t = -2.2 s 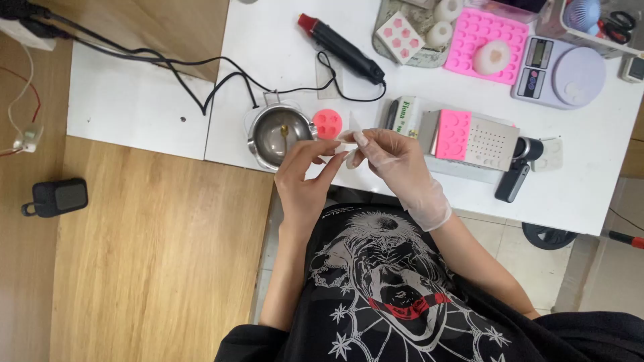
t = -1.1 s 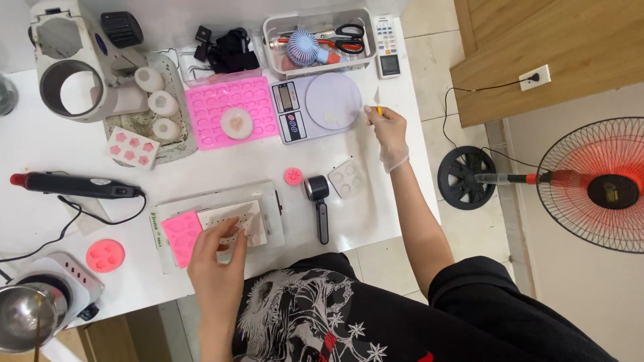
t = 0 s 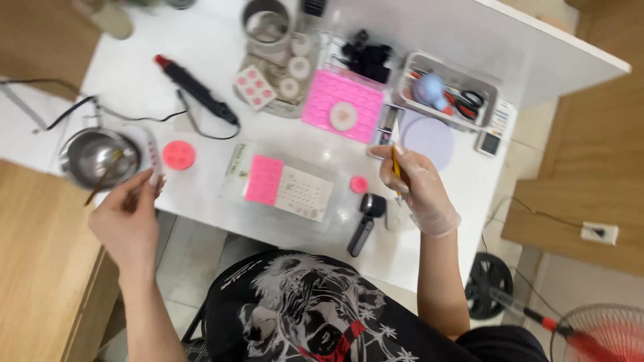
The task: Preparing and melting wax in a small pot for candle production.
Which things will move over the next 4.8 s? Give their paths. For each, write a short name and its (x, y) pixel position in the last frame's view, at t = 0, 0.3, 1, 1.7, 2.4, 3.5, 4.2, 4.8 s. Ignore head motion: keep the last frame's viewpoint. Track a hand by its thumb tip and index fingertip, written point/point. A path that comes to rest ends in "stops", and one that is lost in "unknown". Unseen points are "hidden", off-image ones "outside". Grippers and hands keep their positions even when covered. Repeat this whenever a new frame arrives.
yellow-handled craft knife: (396, 166) (246, 205) (161, 168) (170, 171) (165, 167) (254, 204) (358, 192) (357, 177)
left hand: (149, 183)/(149, 172) (113, 167)/(110, 163) (105, 152)/(107, 161) (157, 187)/(181, 200) (158, 186)/(175, 198) (147, 218)/(155, 219) (257, 212)/(256, 213) (330, 231)/(326, 230)
right hand: (402, 145)/(376, 164) (237, 187)/(229, 200) (146, 164)/(155, 180) (155, 168)/(175, 182) (152, 172)/(166, 173) (241, 207)/(253, 202) (333, 190)/(341, 184) (327, 189)/(352, 169)

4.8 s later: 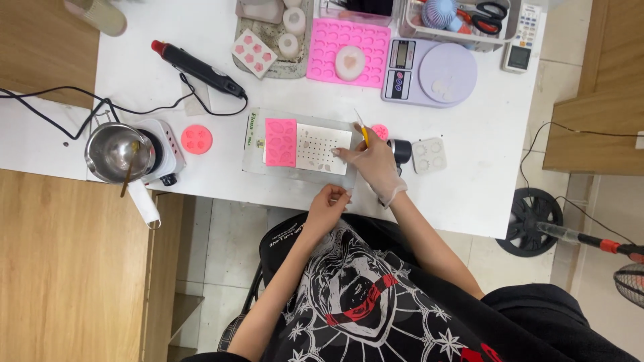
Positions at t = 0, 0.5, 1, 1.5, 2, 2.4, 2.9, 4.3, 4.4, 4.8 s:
yellow-handled craft knife: (364, 135) (362, 136) (297, 150) (140, 182) (68, 197) (86, 186) (98, 174) (100, 174) stops
small white wax piece: (336, 152) (340, 144) (258, 160) (102, 194) (39, 194) (42, 184) (67, 173) (75, 179) (77, 179) (83, 179)
left hand: (349, 195)/(346, 195) (350, 208)/(346, 208) (272, 194)/(265, 175) (97, 207)/(105, 189) (29, 208)/(39, 189) (35, 196)/(39, 179) (63, 186)/(68, 170) (60, 195)/(57, 176) (64, 194)/(60, 175) (71, 195)/(69, 179)
right hand: (336, 155)/(358, 127) (343, 146)/(341, 143) (269, 159)/(265, 167) (115, 189)/(115, 196) (45, 190)/(62, 199) (69, 176)/(83, 191) (89, 177)/(83, 163) (95, 178)/(94, 171) (97, 179)/(95, 172) (99, 179)/(100, 171)

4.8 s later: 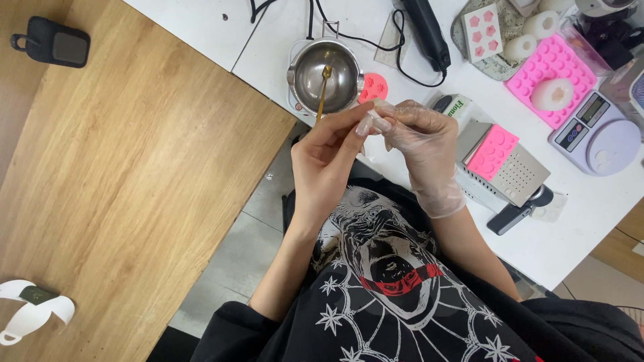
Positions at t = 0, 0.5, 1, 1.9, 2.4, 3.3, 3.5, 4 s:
yellow-handled craft knife: (388, 122) (379, 120) (355, 104) (356, 105) (362, 94) (360, 102) (358, 109) (349, 113)
small white wax piece: (371, 116) (359, 112) (338, 101) (334, 107) (335, 98) (320, 88) (315, 86) (324, 87)
left hand: (361, 129)/(366, 109) (354, 125)/(356, 98) (335, 112)/(331, 85) (332, 122)/(328, 93) (330, 111)/(319, 93) (314, 97)/(316, 85) (308, 94)/(312, 81) (316, 95)/(320, 87)
right hand: (379, 123)/(377, 111) (370, 116)/(366, 117) (350, 101)/(346, 99) (340, 106)/(340, 110) (343, 93)/(342, 102) (359, 84)/(336, 101) (349, 100)/(333, 111) (341, 111)/(335, 114)

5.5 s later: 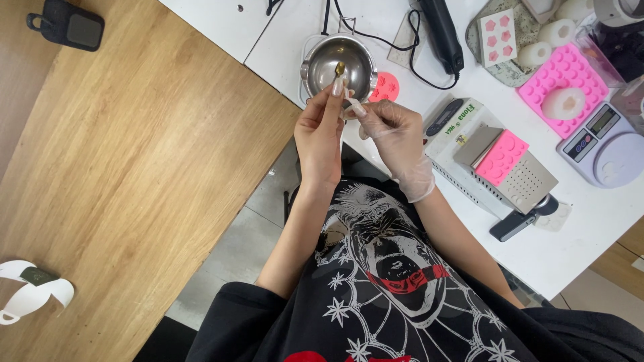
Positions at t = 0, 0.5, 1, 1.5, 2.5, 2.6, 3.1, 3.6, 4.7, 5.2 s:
right hand: (356, 109)/(351, 113) (358, 109)/(352, 113) (357, 107)/(353, 111) (356, 104)/(352, 109) (359, 100)/(351, 110) (359, 100)/(350, 109) (360, 101)/(351, 110) (362, 99)/(353, 111) stops

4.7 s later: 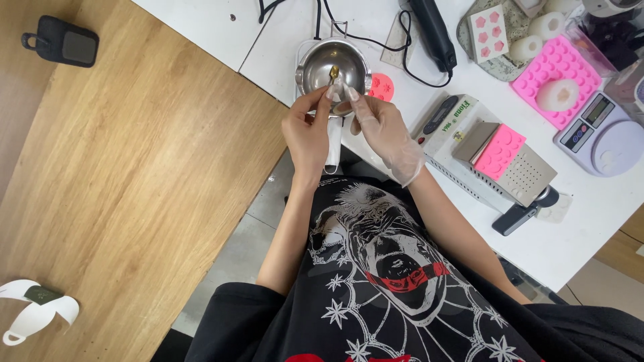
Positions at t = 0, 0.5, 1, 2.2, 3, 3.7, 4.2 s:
left hand: (328, 95)/(329, 88) (331, 92)/(332, 87) (334, 92)/(335, 88) (340, 92)/(343, 89) stops

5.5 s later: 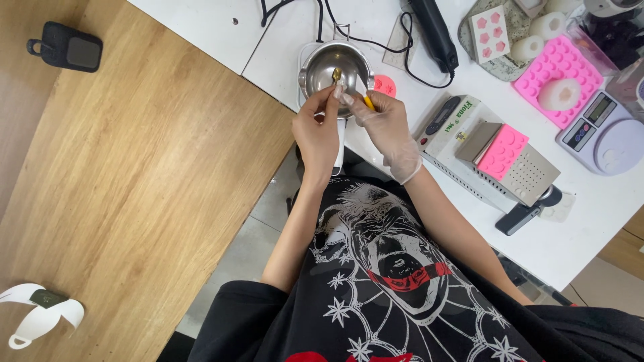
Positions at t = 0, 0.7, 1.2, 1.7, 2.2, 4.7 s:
yellow-handled craft knife: (368, 103) (367, 99) (366, 100) (385, 93) (396, 101) (610, 189)
small white wax piece: (341, 93) (341, 94) (339, 91) (358, 90) (370, 88) (595, 179)
left hand: (336, 93)/(337, 87) (333, 95)/(334, 87) (330, 93)/(332, 85) (331, 93)/(329, 89) (333, 94)/(331, 83) (345, 143)/(322, 157)
right hand: (345, 99)/(351, 113) (349, 94)/(346, 109) (347, 101)/(343, 102) (363, 91)/(361, 98) (377, 91)/(370, 97) (597, 182)/(595, 182)

